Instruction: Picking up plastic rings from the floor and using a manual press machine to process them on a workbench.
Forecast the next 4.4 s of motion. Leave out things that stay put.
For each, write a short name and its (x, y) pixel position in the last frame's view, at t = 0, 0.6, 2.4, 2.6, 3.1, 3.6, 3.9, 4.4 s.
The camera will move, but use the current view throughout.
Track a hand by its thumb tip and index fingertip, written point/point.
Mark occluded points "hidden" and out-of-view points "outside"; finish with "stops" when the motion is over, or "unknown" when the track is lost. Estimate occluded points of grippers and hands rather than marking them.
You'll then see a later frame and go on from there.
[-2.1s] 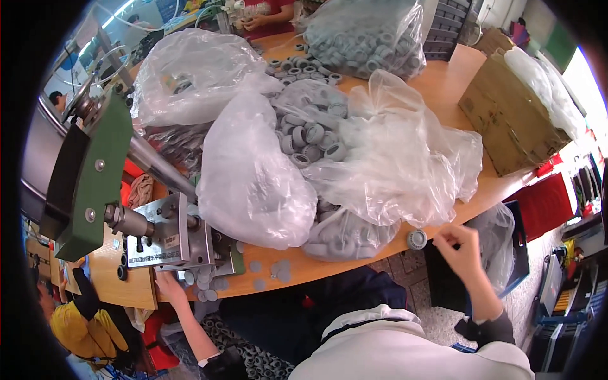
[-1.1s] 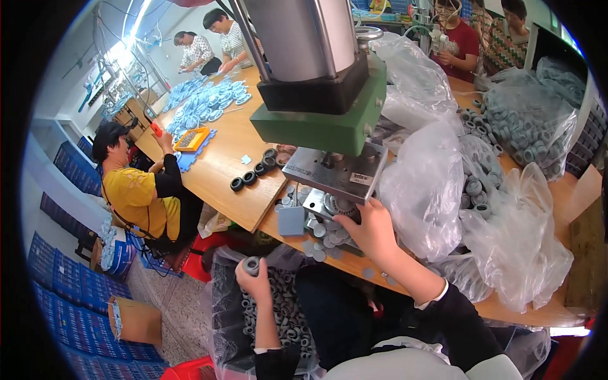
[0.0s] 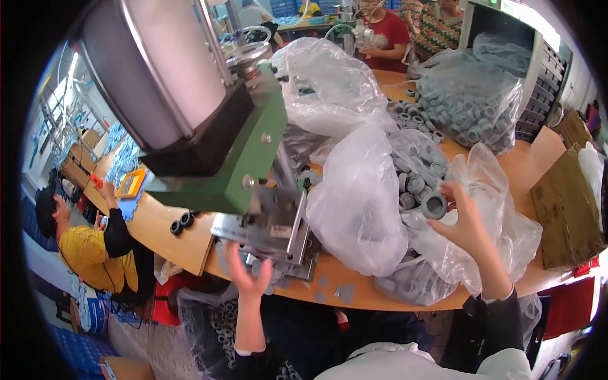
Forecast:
grey plastic ring: (257, 250) (244, 263) hidden hidden hidden hidden hidden hidden
grey plastic ring: (434, 205) (281, 246) (218, 305) hidden hidden hidden hidden hidden
left hand: (265, 257)/(239, 238) (253, 254)/(236, 249) (225, 291)/(209, 290) (220, 291)/(199, 289) (238, 248)/(234, 239) (237, 250)/(232, 239) (257, 247)/(240, 232) (289, 224)/(271, 214)
right hand: (433, 220)/(441, 195) (284, 261)/(287, 230) (278, 253)/(282, 229) (267, 246)/(270, 228) (266, 244)/(268, 230) (417, 274)/(420, 272) (458, 247)/(458, 246) (383, 279)/(385, 272)

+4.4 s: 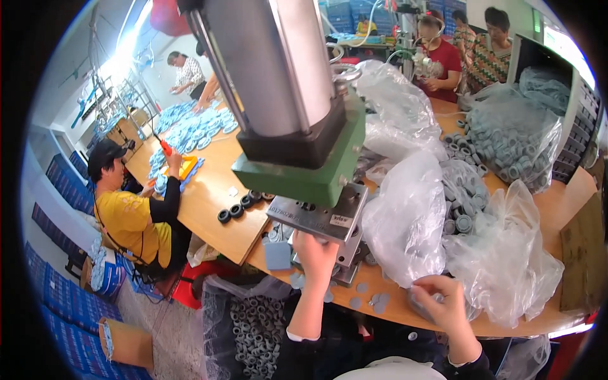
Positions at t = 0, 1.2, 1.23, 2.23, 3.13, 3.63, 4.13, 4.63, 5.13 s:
grey plastic ring: hidden hidden hidden (478, 212) (321, 244) (321, 244) (316, 245) (310, 245) (234, 308)
grey plastic ring: hidden hidden hidden hidden hidden hidden hidden (451, 231) (457, 267)
left hand: (339, 232)/(324, 220) (267, 284)/(267, 280) (269, 283)/(269, 279) (298, 259)/(292, 251) (287, 254)/(284, 244) (279, 255)/(277, 245) (319, 230)/(296, 212) (326, 237)/(312, 228) (243, 306)/(224, 306)
right hand: (416, 291)/(418, 286) (466, 179)/(466, 176) (472, 190)/(473, 186) (477, 223)/(480, 206) (335, 267)/(341, 245) (444, 279)/(444, 271) (453, 270)/(458, 254) (459, 261)/(465, 239) (453, 268)/(455, 253)

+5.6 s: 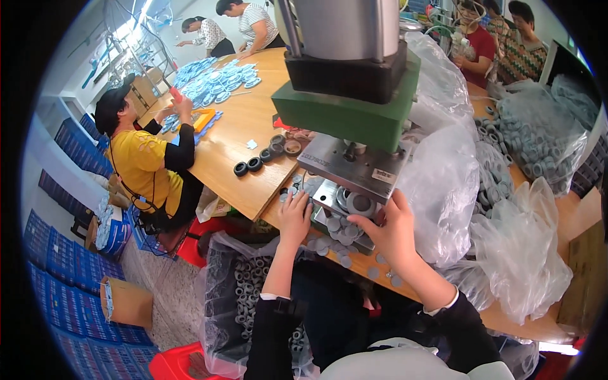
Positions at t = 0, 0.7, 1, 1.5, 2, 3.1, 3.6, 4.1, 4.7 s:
grey plastic ring: (360, 203) (369, 196) (375, 182) (346, 209) hidden hidden hidden hidden hidden
grey plastic ring: hidden hidden hidden hidden (463, 213) hidden hidden (273, 253) hidden
left hand: (309, 206)/(307, 195) (313, 202)/(308, 192) (369, 194)/(343, 168) (345, 206)/(329, 201) (267, 248)/(262, 242) (301, 204)/(299, 192) (353, 176)/(342, 163) (283, 242)/(271, 241) (289, 206)/(287, 200)
right hand: (355, 220)/(373, 193) (474, 273)/(478, 255) (519, 206)/(520, 199) (494, 198)/(495, 182) (460, 232)/(467, 200) (486, 207)/(485, 203) (488, 203)/(498, 198) (360, 225)/(375, 197) (434, 216)/(438, 206)

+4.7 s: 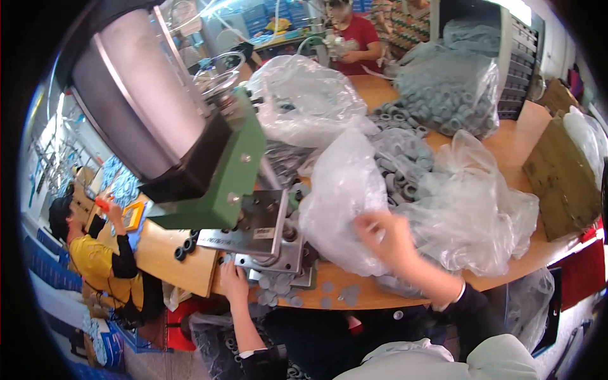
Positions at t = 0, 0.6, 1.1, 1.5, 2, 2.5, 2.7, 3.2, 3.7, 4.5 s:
grey plastic ring: hidden hidden (252, 281) (225, 327) hidden hidden hidden hidden hidden hidden
grey plastic ring: hidden (382, 179) (316, 265) (281, 249) (278, 257) (276, 257) (275, 256) (272, 256) (234, 337) hidden
left hand: (238, 267)/(235, 262) (265, 223)/(260, 220) (259, 272)/(248, 268) (231, 321)/(218, 321) (251, 263)/(245, 252) (260, 265)/(244, 251) (269, 238)/(254, 230) (286, 252)/(259, 245) (241, 333)/(222, 335) (249, 266)/(241, 256)
right hand: (357, 232)/(359, 220) (397, 192)/(407, 166) (326, 284)/(321, 243) (269, 257)/(272, 242) (376, 311)/(360, 274) outside (511, 340)/(500, 332) (402, 200)/(403, 188) (376, 254)/(374, 209) (360, 272)/(367, 248)

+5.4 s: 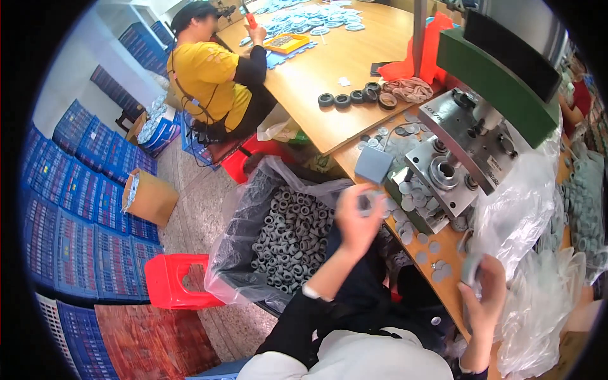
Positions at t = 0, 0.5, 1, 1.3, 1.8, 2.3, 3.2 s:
grey plastic ring: (472, 273) (442, 173) hidden hidden hidden (394, 191) hidden
grey plastic ring: hidden hidden hidden (520, 227) (540, 224) (468, 226) hidden
left hand: (378, 197)/(368, 188) (335, 191)/(331, 181) (368, 161)/(370, 151) (375, 160)/(374, 143) (449, 173)/(444, 146) (411, 194)/(397, 172) (372, 160)/(373, 151)
right hand: (461, 288)/(484, 262) (439, 184)/(452, 173) (530, 248)/(534, 241) (512, 238)/(526, 224) (530, 227)/(543, 214) (461, 247)/(483, 216) (529, 238)/(531, 235)

